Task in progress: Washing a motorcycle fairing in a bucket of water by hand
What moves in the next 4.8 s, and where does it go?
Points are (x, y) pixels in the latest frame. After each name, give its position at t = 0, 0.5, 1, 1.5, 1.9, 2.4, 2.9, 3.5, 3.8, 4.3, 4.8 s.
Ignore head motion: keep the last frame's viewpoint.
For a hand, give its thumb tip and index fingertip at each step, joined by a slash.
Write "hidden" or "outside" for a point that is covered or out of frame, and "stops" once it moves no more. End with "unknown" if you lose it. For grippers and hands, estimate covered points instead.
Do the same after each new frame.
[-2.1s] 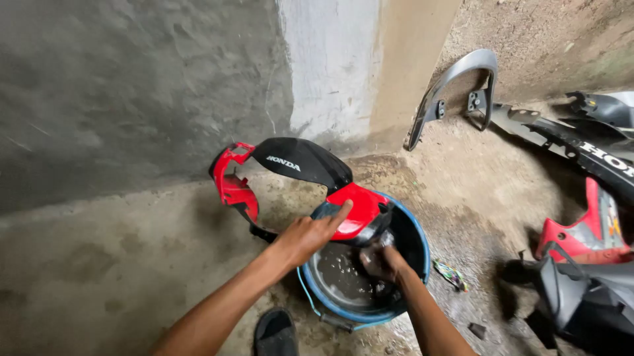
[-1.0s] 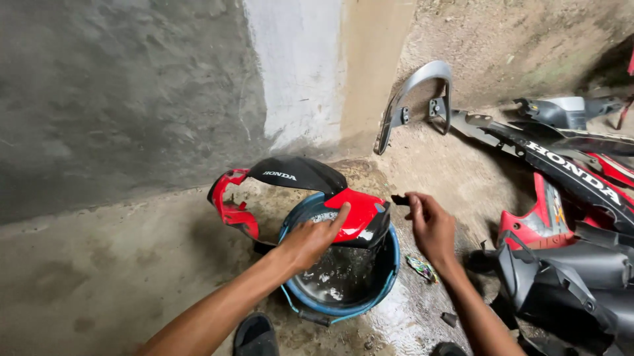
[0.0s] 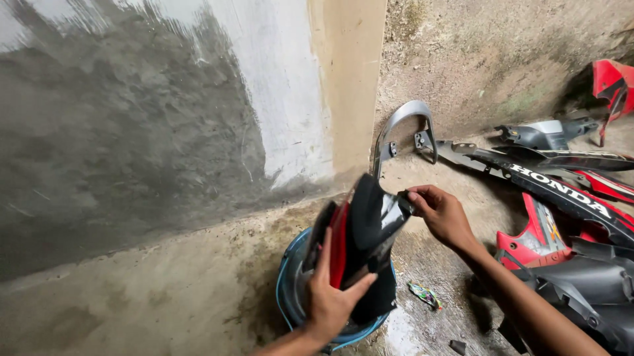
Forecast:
red and black Honda headlight fairing: (355, 252) (345, 260) (345, 260) (342, 259) (341, 262) (340, 260) (340, 260) (341, 260) (336, 263) stops
small dark piece of sandpaper: (405, 200) (375, 220) (376, 218) (358, 221) (340, 250) (337, 253) (339, 253) (348, 217) (332, 254) (335, 246) (338, 244)
left hand: (374, 275)/(327, 229) (364, 274)/(319, 247) (358, 272)/(344, 206) (360, 270)/(344, 210) (348, 274)/(344, 213) (347, 274)/(338, 209) (346, 279)/(333, 208) (350, 279)/(326, 209) (343, 282)/(320, 210) (350, 282)/(324, 208) (348, 281)/(325, 210)
right hand: (410, 195)/(406, 194) (379, 216)/(373, 217) (381, 219)/(377, 211) (372, 237)/(360, 226) (359, 276)/(344, 252) (355, 278)/(342, 254) (355, 274)/(343, 253) (359, 233)/(347, 216) (350, 272)/(336, 256) (353, 265)/(336, 251) (354, 261)/(339, 248)

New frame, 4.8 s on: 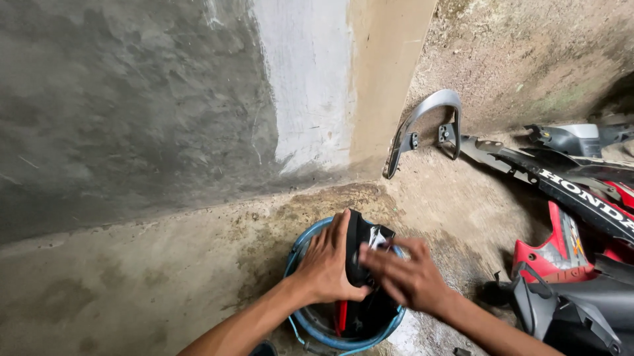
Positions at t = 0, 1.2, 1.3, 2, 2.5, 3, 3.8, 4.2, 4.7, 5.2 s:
small dark piece of sandpaper: (361, 252) (364, 248) (358, 263) (374, 223) (373, 228) (370, 231) (364, 257) (370, 239) (368, 238) (368, 245)
left hand: (367, 293)/(348, 211) (367, 290)/(348, 210) (366, 291)/(347, 210) (371, 290)/(351, 211) (367, 289)/(358, 213) (369, 287)/(357, 215) (360, 279)/(356, 214) (372, 284)/(357, 214) (367, 283)/(355, 214) (365, 283)/(354, 215)
right hand: (376, 272)/(363, 258) (377, 272)/(368, 251) (376, 290)/(364, 265) (383, 242)/(375, 223) (387, 251)/(377, 228) (369, 265)/(371, 230) (370, 299)/(365, 261) (373, 276)/(372, 239) (369, 280)/(370, 241) (370, 284)/(370, 246)

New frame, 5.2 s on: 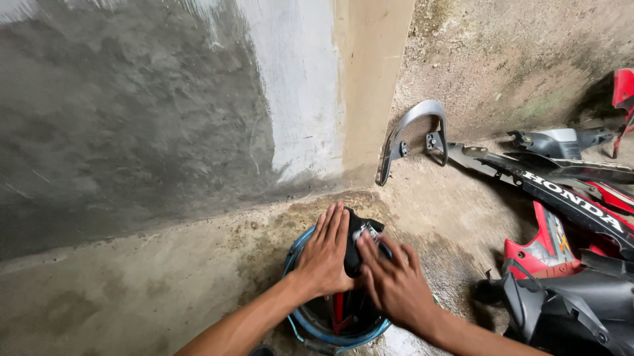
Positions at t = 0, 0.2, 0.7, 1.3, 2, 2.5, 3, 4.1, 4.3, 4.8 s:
small dark piece of sandpaper: (360, 236) (356, 244) (357, 238) (360, 223) (356, 246) (352, 252) (352, 254) (352, 255) (363, 215) (364, 216)
left hand: (359, 275)/(346, 211) (352, 270)/(345, 211) (355, 270)/(345, 211) (365, 277)/(346, 212) (359, 273)/(344, 210) (355, 262)/(344, 211) (351, 262)/(345, 211) (350, 263)/(345, 210) (367, 278)/(345, 212) (371, 279)/(347, 213)
right hand: (362, 273)/(361, 237) (360, 278)/(356, 244) (361, 272)/(356, 238) (361, 257)/(360, 225) (360, 280)/(356, 247) (355, 289)/(351, 256) (354, 293)/(351, 257) (357, 296)/(352, 259) (363, 245)/(362, 215) (365, 245)/(363, 216)

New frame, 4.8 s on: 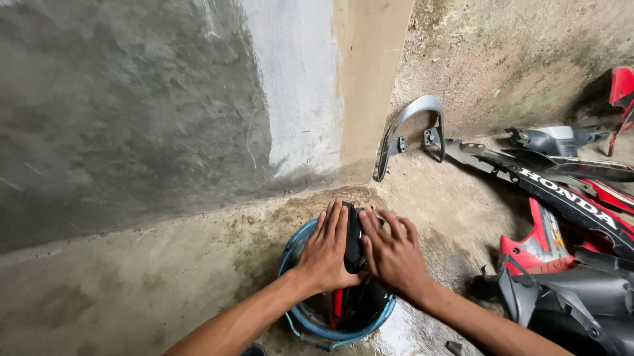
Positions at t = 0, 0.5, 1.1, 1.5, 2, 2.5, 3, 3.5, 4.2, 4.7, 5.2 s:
small dark piece of sandpaper: (363, 212) (359, 212) (360, 215) (361, 210) (360, 210) (361, 211) (359, 213) (355, 221) (346, 248) (345, 250) (347, 242)
left hand: (369, 274)/(345, 208) (364, 271)/(346, 208) (360, 272)/(345, 209) (368, 275)/(344, 210) (368, 273)/(344, 209) (365, 273)/(344, 209) (368, 273)/(345, 210) (359, 287)/(348, 214) (356, 289)/(348, 203) (353, 283)/(342, 202) (353, 282)/(344, 203)
right hand: (363, 240)/(361, 212) (359, 240)/(358, 211) (359, 246)/(359, 216) (361, 236)/(360, 210) (360, 239)/(360, 211) (363, 239)/(361, 212) (363, 244)/(359, 213) (362, 251)/(353, 222) (362, 276)/(349, 249) (360, 280)/(346, 253) (356, 274)/(346, 245)

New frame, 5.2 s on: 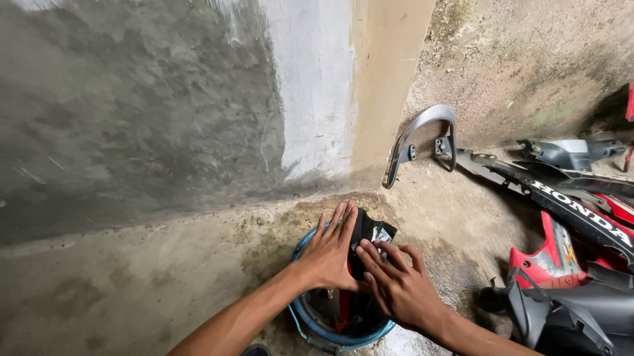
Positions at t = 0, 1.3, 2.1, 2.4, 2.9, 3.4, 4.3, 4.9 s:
left hand: (363, 286)/(357, 208) (377, 291)/(351, 219) (374, 292)/(355, 221) (357, 277)/(351, 224) (366, 279)/(351, 224) (366, 281)/(351, 222) (374, 292)/(354, 221) (364, 284)/(352, 223)
right hand: (368, 278)/(359, 249) (360, 235)/(361, 210) (363, 249)/(361, 220) (365, 276)/(359, 244) (364, 284)/(360, 250) (365, 283)/(363, 248) (364, 245)/(363, 216) (368, 288)/(363, 255)

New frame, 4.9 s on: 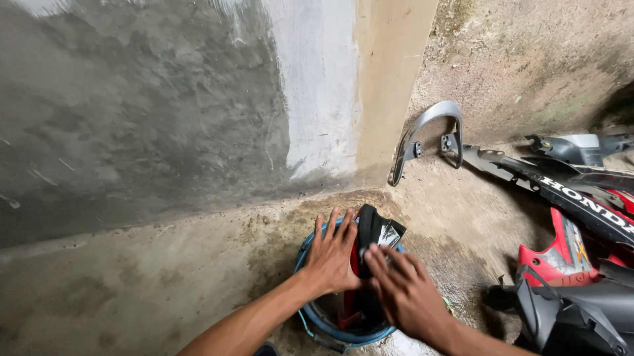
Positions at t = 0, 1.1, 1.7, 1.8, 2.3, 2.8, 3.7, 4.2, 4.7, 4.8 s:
small dark piece of sandpaper: (367, 251) (366, 247) (363, 217) (363, 213) (365, 211) (367, 212) (369, 209) (369, 228) (369, 248) (370, 249)
right hand: (372, 286)/(367, 254) (375, 287)/(367, 252) (371, 250)/(362, 224) (368, 241)/(362, 216) (370, 238)/(362, 214) (372, 234)/(365, 211) (374, 230)/(369, 210) (372, 234)/(368, 212) (392, 270)/(373, 251) (392, 267)/(373, 252)

